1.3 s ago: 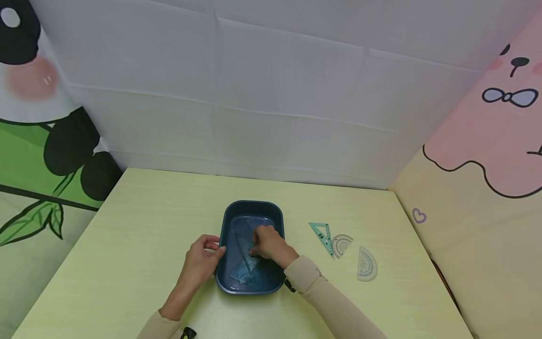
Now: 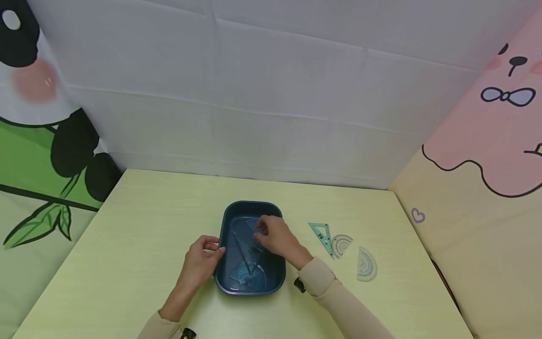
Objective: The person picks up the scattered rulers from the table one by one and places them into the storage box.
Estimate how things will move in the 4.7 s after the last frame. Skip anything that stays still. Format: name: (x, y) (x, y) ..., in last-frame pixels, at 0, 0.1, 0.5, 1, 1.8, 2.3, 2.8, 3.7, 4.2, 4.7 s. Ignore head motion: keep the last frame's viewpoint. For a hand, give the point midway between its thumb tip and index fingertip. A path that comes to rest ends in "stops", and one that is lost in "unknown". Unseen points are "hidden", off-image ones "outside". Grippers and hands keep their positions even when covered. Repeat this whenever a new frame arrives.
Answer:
right hand: (249, 231) (250, 229) (258, 225) (268, 221) (284, 221) (293, 220) (299, 221) (311, 224) (316, 226) (318, 228)

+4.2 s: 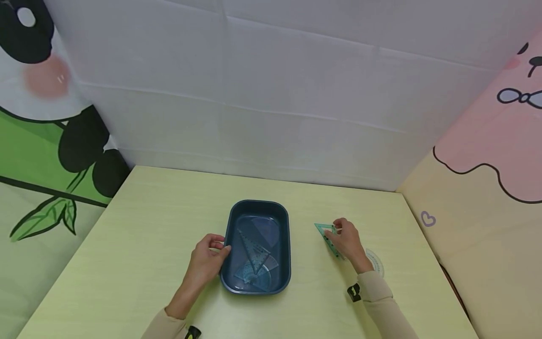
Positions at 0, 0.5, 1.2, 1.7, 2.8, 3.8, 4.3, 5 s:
teal triangle ruler: (328, 236) (328, 235) (329, 235) (328, 234) (328, 234) (327, 232) (324, 228) (318, 223)

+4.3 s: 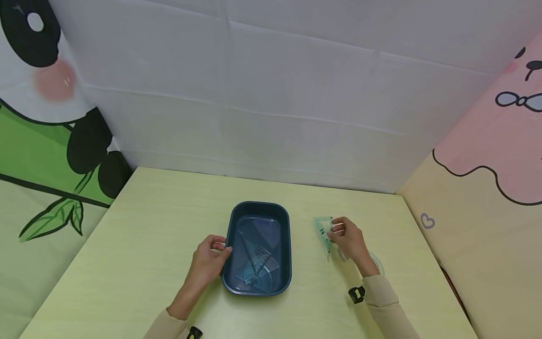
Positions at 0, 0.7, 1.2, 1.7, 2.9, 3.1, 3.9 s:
teal triangle ruler: (325, 230) (320, 224) (314, 220) (307, 218) (284, 223) (281, 225) (270, 230)
right hand: (323, 228) (318, 221) (313, 218) (305, 216) (283, 221) (280, 223) (270, 226)

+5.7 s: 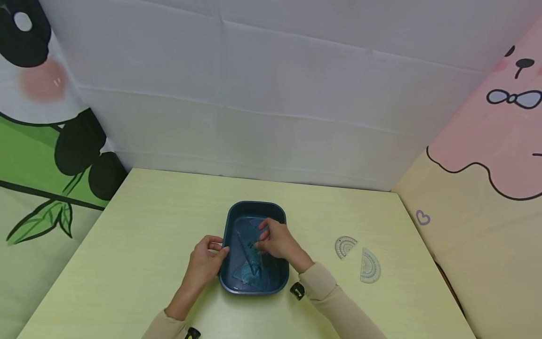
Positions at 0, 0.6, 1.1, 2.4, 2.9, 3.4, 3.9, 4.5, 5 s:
right hand: (251, 237) (246, 242) (244, 247) (247, 251) (246, 249) (245, 244) (248, 239) (256, 235) (263, 231)

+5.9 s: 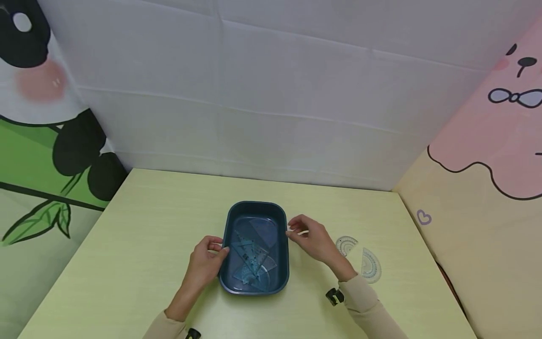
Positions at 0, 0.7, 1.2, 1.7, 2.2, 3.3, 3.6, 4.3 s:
right hand: (281, 229) (295, 230) (314, 232) (329, 233) (339, 237) (335, 243) (335, 243) (338, 248)

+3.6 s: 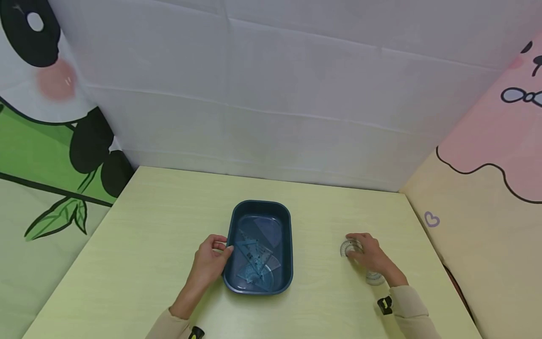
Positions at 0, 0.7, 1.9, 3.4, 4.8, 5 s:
small clear protractor: (349, 248) (350, 250) (348, 249) (346, 245) (330, 230) (325, 227)
right hand: (339, 244) (343, 249) (344, 249) (344, 239) (328, 225) (323, 223)

